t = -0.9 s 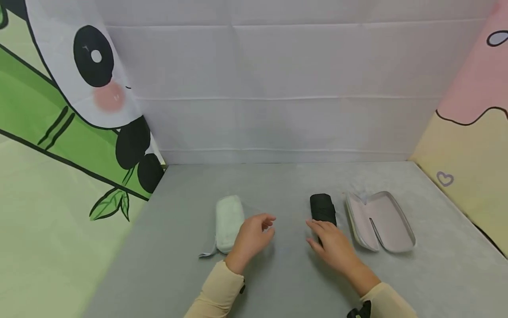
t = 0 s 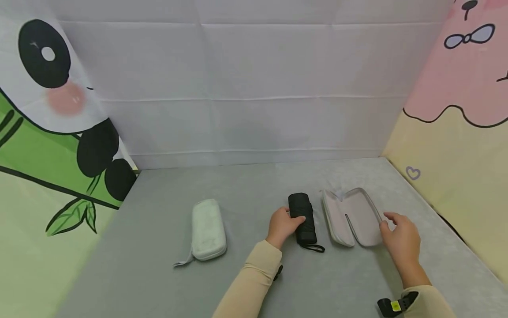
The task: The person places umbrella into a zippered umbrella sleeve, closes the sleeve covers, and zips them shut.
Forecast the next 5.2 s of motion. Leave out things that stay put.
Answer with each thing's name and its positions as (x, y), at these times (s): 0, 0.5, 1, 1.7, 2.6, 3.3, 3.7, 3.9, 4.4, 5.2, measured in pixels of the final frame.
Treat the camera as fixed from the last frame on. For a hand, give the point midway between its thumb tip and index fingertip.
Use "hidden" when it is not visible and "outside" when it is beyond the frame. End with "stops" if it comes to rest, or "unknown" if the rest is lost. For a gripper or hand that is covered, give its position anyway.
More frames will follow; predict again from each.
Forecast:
black folded umbrella: (302, 218) (303, 218) (305, 217) (298, 203) (325, 190) (336, 212) (337, 216) (337, 216) (338, 218) (333, 217)
left hand: (289, 212) (294, 219) (295, 215) (286, 201) (313, 190) (324, 209) (323, 213) (323, 212) (322, 210) (311, 205)
right hand: (376, 217) (376, 224) (374, 223) (370, 224) (367, 223) (367, 222) (368, 223) (367, 223) (367, 223) (357, 220)

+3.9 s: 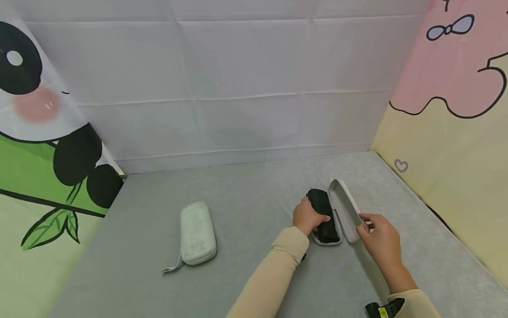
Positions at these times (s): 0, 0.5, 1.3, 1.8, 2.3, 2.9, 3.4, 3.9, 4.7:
pale pink zippered case: (337, 215) (338, 215) (333, 215) (327, 215) (321, 213) (322, 214) (324, 217) (326, 217) (318, 211)
left hand: (312, 210) (311, 208) (300, 203) (299, 203) (300, 206) (303, 212) (307, 215) (308, 213) (306, 200)
right hand: (355, 220) (354, 220) (345, 217) (332, 217) (314, 222) (310, 233) (337, 211) (330, 209) (328, 199)

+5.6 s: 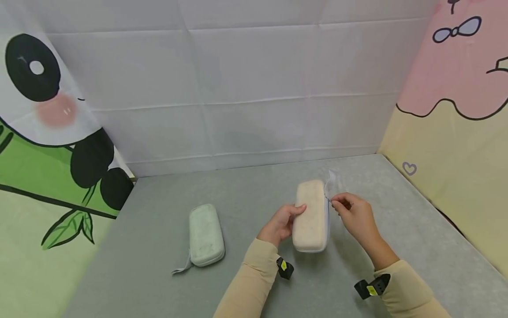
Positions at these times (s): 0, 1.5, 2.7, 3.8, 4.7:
pale pink zippered case: (311, 216) (308, 212) (301, 207) (298, 205) (296, 201)
left hand: (301, 206) (297, 203) (288, 198) (284, 196) (278, 196)
right hand: (324, 201) (320, 207) (315, 212) (315, 219) (319, 218)

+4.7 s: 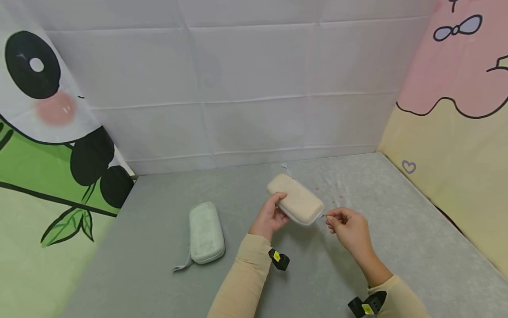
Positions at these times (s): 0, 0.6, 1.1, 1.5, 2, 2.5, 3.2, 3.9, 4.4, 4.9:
left hand: (278, 194) (279, 192) (277, 192) (276, 193) (278, 193) (278, 192) (274, 192) (267, 195) (269, 195) (271, 196)
right hand: (319, 217) (322, 214) (321, 216) (319, 217) (317, 217) (315, 222) (316, 219) (328, 213) stops

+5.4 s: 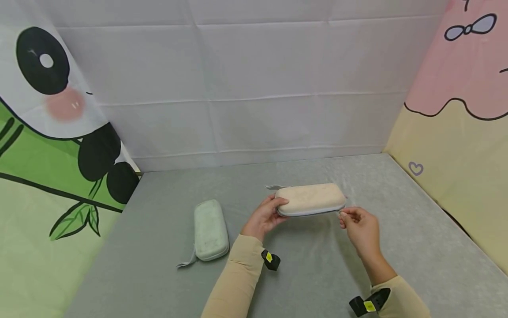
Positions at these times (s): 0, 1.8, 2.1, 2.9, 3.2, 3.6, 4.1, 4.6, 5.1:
pale pink zippered case: (310, 200) (316, 213) (314, 220) (309, 219) (309, 218) (306, 214) (304, 210) (302, 206) (300, 202)
left hand: (278, 196) (291, 222) unknown
right hand: (332, 212) (333, 207) (330, 207) (327, 207) (324, 208) (322, 209) (320, 211) (316, 213) (315, 214)

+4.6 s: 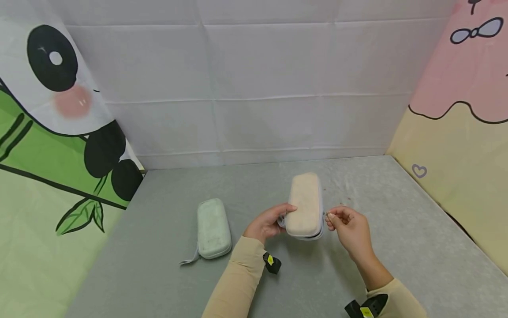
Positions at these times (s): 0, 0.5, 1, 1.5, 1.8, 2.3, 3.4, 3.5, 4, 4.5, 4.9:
pale pink zippered case: (305, 206) (303, 202) (300, 198) (297, 199) (297, 197) (298, 198) (295, 196) stops
left hand: (290, 208) (288, 205) (286, 203) stops
right hand: (319, 213) (318, 214) (316, 217) (319, 216) (320, 216) (321, 217) (313, 222) (312, 222) (308, 224) stops

